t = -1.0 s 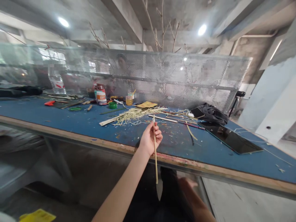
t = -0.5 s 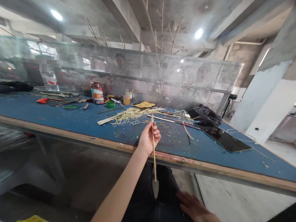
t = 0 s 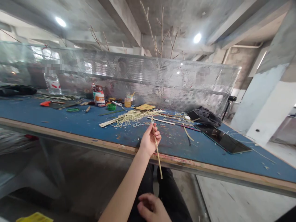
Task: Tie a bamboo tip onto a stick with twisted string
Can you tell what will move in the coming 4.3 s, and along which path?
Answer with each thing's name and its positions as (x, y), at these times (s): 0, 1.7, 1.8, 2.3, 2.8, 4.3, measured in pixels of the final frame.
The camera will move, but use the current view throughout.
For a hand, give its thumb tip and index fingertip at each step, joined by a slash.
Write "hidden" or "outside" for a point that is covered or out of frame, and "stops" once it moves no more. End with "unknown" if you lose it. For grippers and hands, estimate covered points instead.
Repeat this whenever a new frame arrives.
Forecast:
long thin stick with string-wrapped tip: (157, 148) (198, 179) (205, 189) (192, 126) (180, 120) (191, 131)
left hand: (154, 123)/(155, 124) (164, 146)/(166, 147) (162, 149)/(165, 148) (162, 155)/(167, 149) stops
right hand: (135, 207)/(136, 202) (209, 202)/(195, 179) (204, 190)/(197, 183) (185, 122)/(184, 130) (170, 132)/(174, 137) (175, 132)/(172, 133)

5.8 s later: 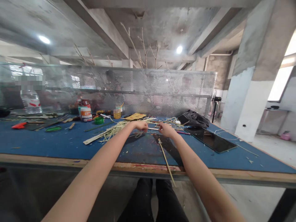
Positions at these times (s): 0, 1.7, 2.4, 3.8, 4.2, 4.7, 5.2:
short flat bamboo strip: (152, 128) (152, 128) (155, 129) (139, 117) (153, 118) (155, 120) (155, 121)
slim red-handled file: (180, 132) (180, 132) (180, 132) (181, 131) (167, 114) (172, 121) (170, 120)
left hand: (152, 125)/(151, 127) (139, 110)/(147, 111) (149, 124)/(149, 122) (140, 111)/(140, 110) (154, 119)/(155, 121) (155, 118)/(156, 125) (156, 118)/(155, 126)
right hand: (156, 129)/(156, 127) (172, 120)/(171, 121) (215, 124)/(213, 116) (178, 124)/(181, 123) (169, 116)/(168, 115) (165, 120)/(166, 120) (169, 119)/(168, 118)

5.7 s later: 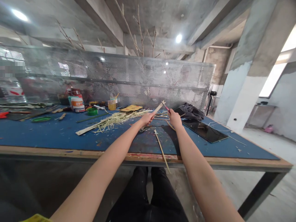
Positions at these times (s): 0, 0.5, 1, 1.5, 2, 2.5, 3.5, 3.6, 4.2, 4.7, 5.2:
short flat bamboo strip: (153, 114) (149, 110) (151, 112) (152, 113) (152, 114) (150, 112) (150, 114) (149, 114) (146, 116) (142, 119) (143, 120)
slim red-handled file: (169, 111) (168, 108) (164, 113) (164, 110) (165, 112) (165, 112) (166, 112) (165, 111) (161, 112) (160, 117) (160, 116)
left hand: (157, 113)/(151, 120) (149, 109)/(149, 116) (152, 111)/(153, 112) (154, 112)/(154, 114) (154, 113)/(155, 114) (152, 111)/(153, 111) (154, 111)/(152, 117) (153, 111)/(153, 116) (154, 114)/(152, 116) (151, 115)/(150, 117) (151, 114)/(150, 118)
right hand: (168, 114)/(170, 113) (166, 111)/(167, 111) (159, 112)/(161, 113) (158, 110)/(160, 113) (159, 111)/(161, 114) (160, 112)/(162, 116) (163, 110)/(163, 110) (162, 109)/(162, 110) (159, 114)/(161, 114) (157, 121)/(159, 119) (157, 119)/(159, 117)

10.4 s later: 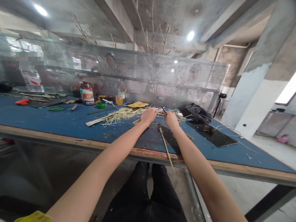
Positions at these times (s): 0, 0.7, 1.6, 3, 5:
short flat bamboo strip: (148, 116) (149, 116) (149, 118) (148, 116) (135, 107)
left hand: (158, 111)/(157, 113) (159, 112)/(157, 115) (160, 112)/(158, 117) (162, 111)/(158, 112) (139, 94)/(140, 101)
right hand: (162, 116)/(164, 115) (163, 117)/(165, 115) (163, 117)/(165, 115) (160, 117)/(163, 115) (170, 114)/(169, 112)

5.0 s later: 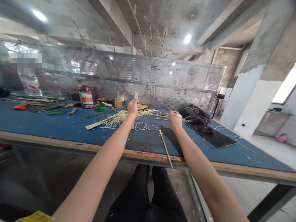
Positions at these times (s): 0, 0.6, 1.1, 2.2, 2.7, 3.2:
short flat bamboo strip: (135, 110) (148, 116) (133, 111) (157, 117) stops
slim red-handled file: (170, 113) (165, 115) (173, 114) (166, 124) stops
left hand: (138, 97)/(139, 104) (157, 110)/(156, 115) (137, 95)/(138, 103) (164, 110)/(158, 121) (162, 109)/(158, 121) (160, 107)/(159, 120)
right hand: (170, 116)/(169, 114) (164, 113)/(162, 111) (168, 118)/(171, 116) (163, 105)/(168, 116) (165, 103)/(168, 114) (164, 103)/(168, 114)

